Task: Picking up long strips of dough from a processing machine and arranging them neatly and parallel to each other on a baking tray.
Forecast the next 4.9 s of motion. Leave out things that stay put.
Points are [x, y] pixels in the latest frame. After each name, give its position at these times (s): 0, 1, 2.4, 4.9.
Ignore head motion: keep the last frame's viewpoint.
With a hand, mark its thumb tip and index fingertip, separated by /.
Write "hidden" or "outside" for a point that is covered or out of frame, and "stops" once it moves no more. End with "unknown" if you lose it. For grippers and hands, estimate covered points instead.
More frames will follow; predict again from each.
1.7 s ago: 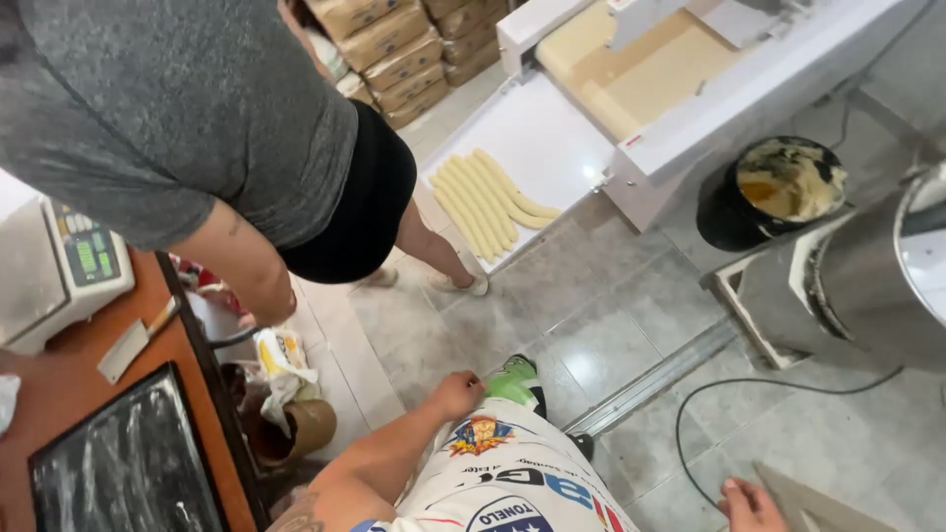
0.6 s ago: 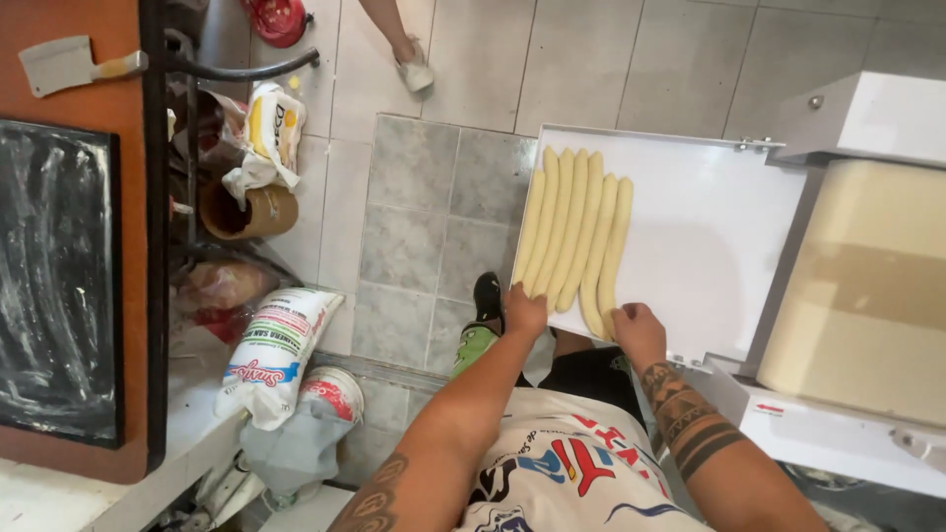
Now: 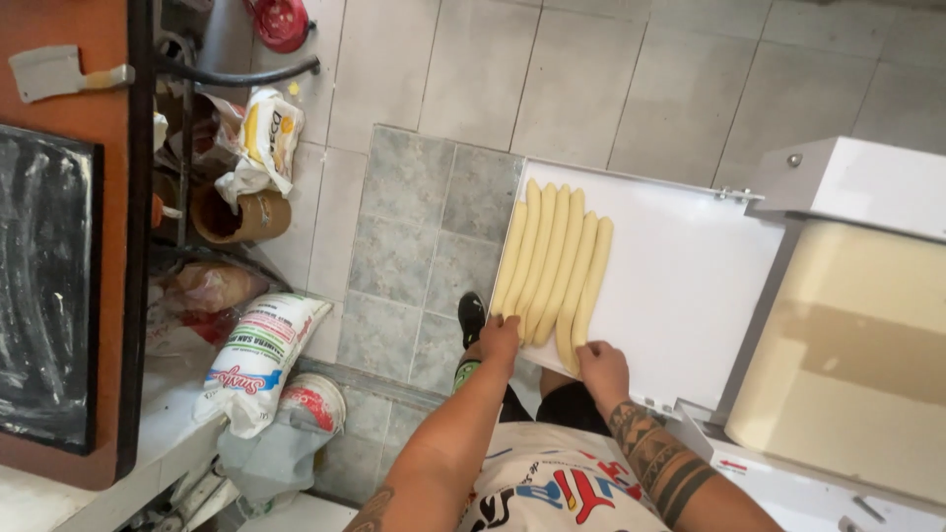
long dough strip: [591, 290] [596, 294] [596, 287] [180, 347]
long dough strip: [575, 287] [580, 292] [582, 285] outside
long dough strip: [563, 270] [568, 276] [568, 275] outside
long dough strip: [548, 267] [552, 274] [553, 275] outside
long dough strip: [534, 263] [536, 271] [539, 271] outside
long dough strip: [516, 260] [519, 267] [520, 262] [127, 438]
left hand: [525, 315]/[511, 319] [522, 308]/[527, 305] [515, 287]/[524, 302] outside/[57, 348]
right hand: [578, 346]/[586, 348] [587, 330]/[575, 335] [582, 309]/[559, 296] [223, 343]/[259, 356]

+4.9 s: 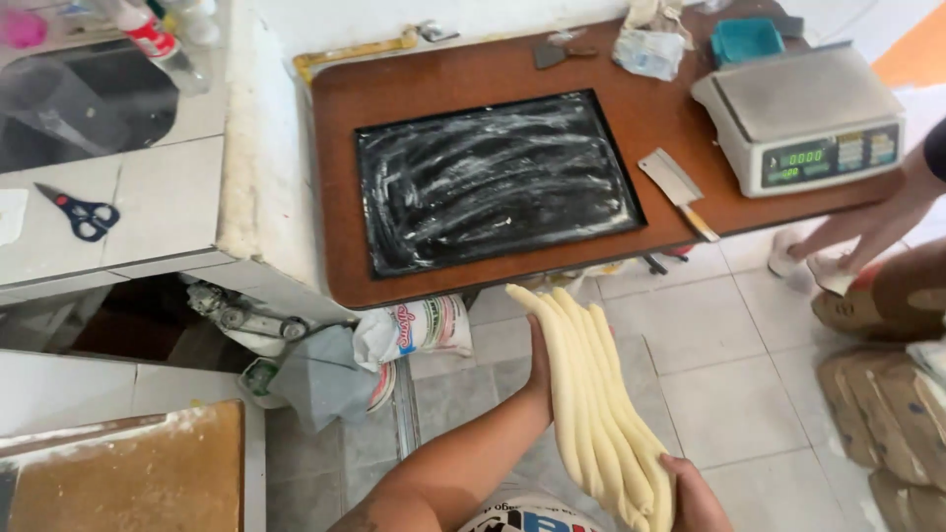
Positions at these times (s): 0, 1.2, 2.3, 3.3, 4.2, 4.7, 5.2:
long dough strip: [622, 402] [479, 191] [488, 201] [431, 186] [474, 154] [472, 135] [466, 144]
long dough strip: [609, 405] [480, 198] [491, 200] stops
long dough strip: [597, 408] [482, 208] [478, 217] stops
long dough strip: [587, 411] [482, 217] [482, 225] stops
long dough strip: [576, 414] [482, 224] [480, 233] stops
long dough strip: [566, 414] [483, 232] [474, 241] stops
left hand: [532, 298]/[583, 310] [419, 212]/[409, 205] [448, 206]/[447, 200] [438, 207]/[439, 216] [404, 176]/[402, 177] [365, 160]/[363, 148] [367, 161]/[364, 152]
right hand: [659, 447]/[615, 451] [537, 193]/[540, 191] [535, 216]/[536, 203] [400, 168]/[386, 164] [542, 146]/[540, 140] unknown

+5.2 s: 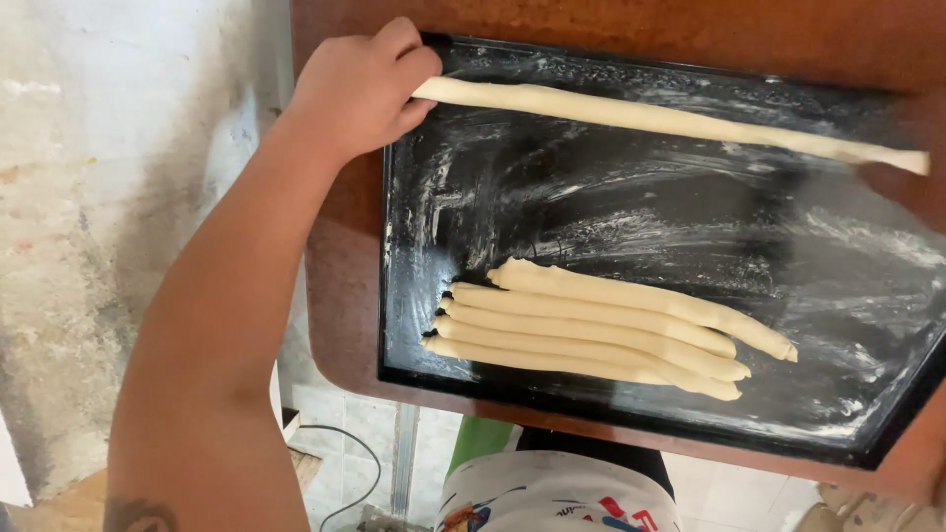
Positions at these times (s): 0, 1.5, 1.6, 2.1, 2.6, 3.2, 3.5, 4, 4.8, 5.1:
long dough strip: [665, 120] [674, 115] [673, 120] [651, 119] [632, 125] [605, 117] [607, 116] [663, 115] [666, 87] [666, 104]
left hand: [424, 93]/[422, 72] [399, 75]/[392, 45] [404, 82]/[403, 45] [725, 104]/[744, 90] [757, 126]/[814, 88] outside outside [788, 201]/[839, 116] [557, 119]/[556, 35] [560, 260]/[554, 232]
right hand: [861, 162]/[899, 106] [729, 136]/[740, 104] [785, 135]/[795, 116] [924, 154]/[942, 128] outside outside outside [881, 175]/outside [636, 161]/[694, 87] [728, 248]/[749, 258]

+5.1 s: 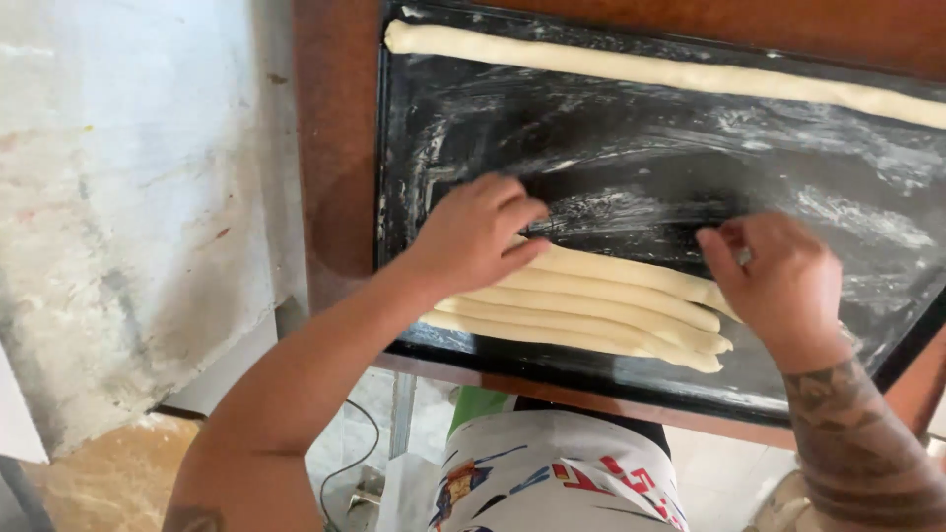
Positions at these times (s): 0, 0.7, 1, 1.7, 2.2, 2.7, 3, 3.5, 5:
long dough strip: [650, 276] [717, 372] [676, 228] [661, 142] [618, 131] [611, 118] [657, 131] [642, 128] [618, 130]
left hand: [546, 243]/[540, 215] [762, 519]/[782, 472] [532, 244]/[534, 219] [397, 125]/[366, 97] [399, 117]/[406, 89] [403, 97]/[399, 77] [391, 93]/[395, 71] [636, 142]/[664, 106] [888, 224]/outside
right hand: [709, 234]/[729, 244] [700, 324]/[684, 305] [809, 289]/[801, 254] unknown

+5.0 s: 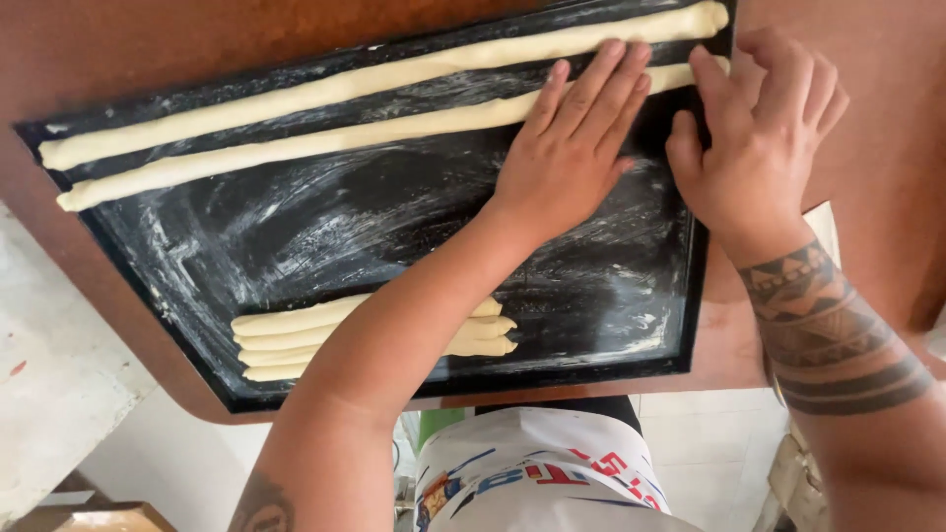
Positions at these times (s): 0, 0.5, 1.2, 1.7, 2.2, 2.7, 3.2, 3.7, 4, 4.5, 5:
long dough strip: [399, 129] [434, 120] [407, 110] stops
long dough strip: [340, 310] [340, 310] [356, 311] [345, 309] [354, 309] [401, 397] [422, 295] [379, 216] [397, 172] [274, 209] [233, 206]
left hand: [634, 152]/[653, 73] [561, 167]/[576, 94] [300, 340]/[270, 309] [288, 334]/[265, 348] [293, 326]/[284, 328] [428, 497]/[446, 456] [303, 323]/[317, 290] [148, 252]/[161, 249] [168, 229]/[136, 211] [150, 235]/[149, 209] [135, 222]/[116, 217]
right hand: [682, 115]/[695, 65] [550, 178]/[601, 64] [456, 301]/[471, 286] [431, 332]/[443, 286] [429, 338]/[432, 293] [408, 340]/[409, 289] [567, 321]/[575, 300] [604, 188]/[619, 167] [651, 147]/[684, 145] [300, 215]/[274, 183] [265, 192]/[263, 182]

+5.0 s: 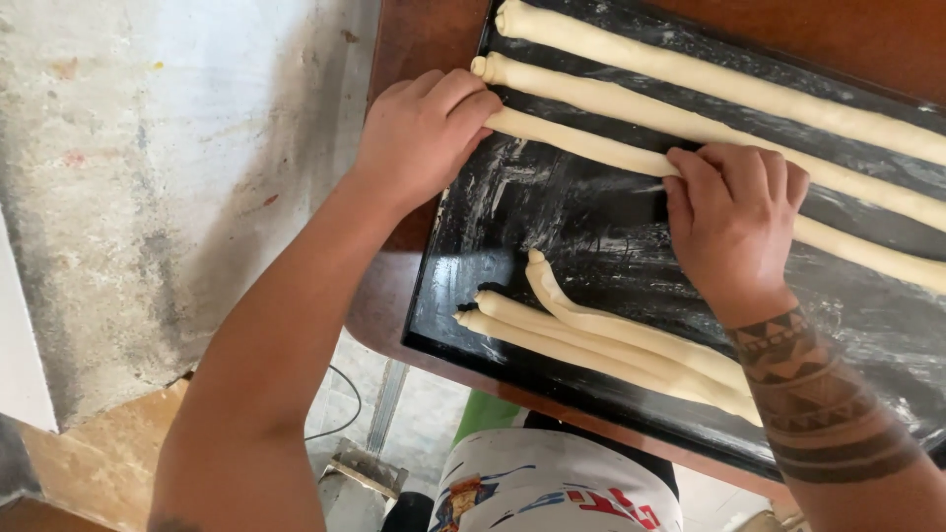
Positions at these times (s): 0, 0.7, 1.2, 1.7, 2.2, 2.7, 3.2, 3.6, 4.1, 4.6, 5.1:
long dough strip: [709, 179] [707, 185] [697, 186] [668, 176] [636, 169] [627, 166] [617, 160] [643, 172] [695, 169] stops
long dough strip: [643, 335] [643, 335] [643, 335] [643, 335] [643, 335] [643, 335] [643, 335] [643, 335] [680, 344] [663, 343] [780, 423]
left hand: [489, 117]/[491, 106] [488, 117]/[486, 96] [517, 132]/[550, 104] [802, 224]/[834, 218] [866, 223]/[890, 225] outside [931, 318]/outside [834, 319]/[927, 262] [562, 312]/[582, 287] [648, 424]/[634, 397] [675, 407]/[678, 386]
right hand: [680, 168]/[680, 157] [596, 142]/[600, 124] [762, 211]/[777, 193] [906, 262]/[913, 247] outside outside outside outside [770, 369]/[793, 339] [661, 376]/[696, 343] [827, 462]/[824, 445]

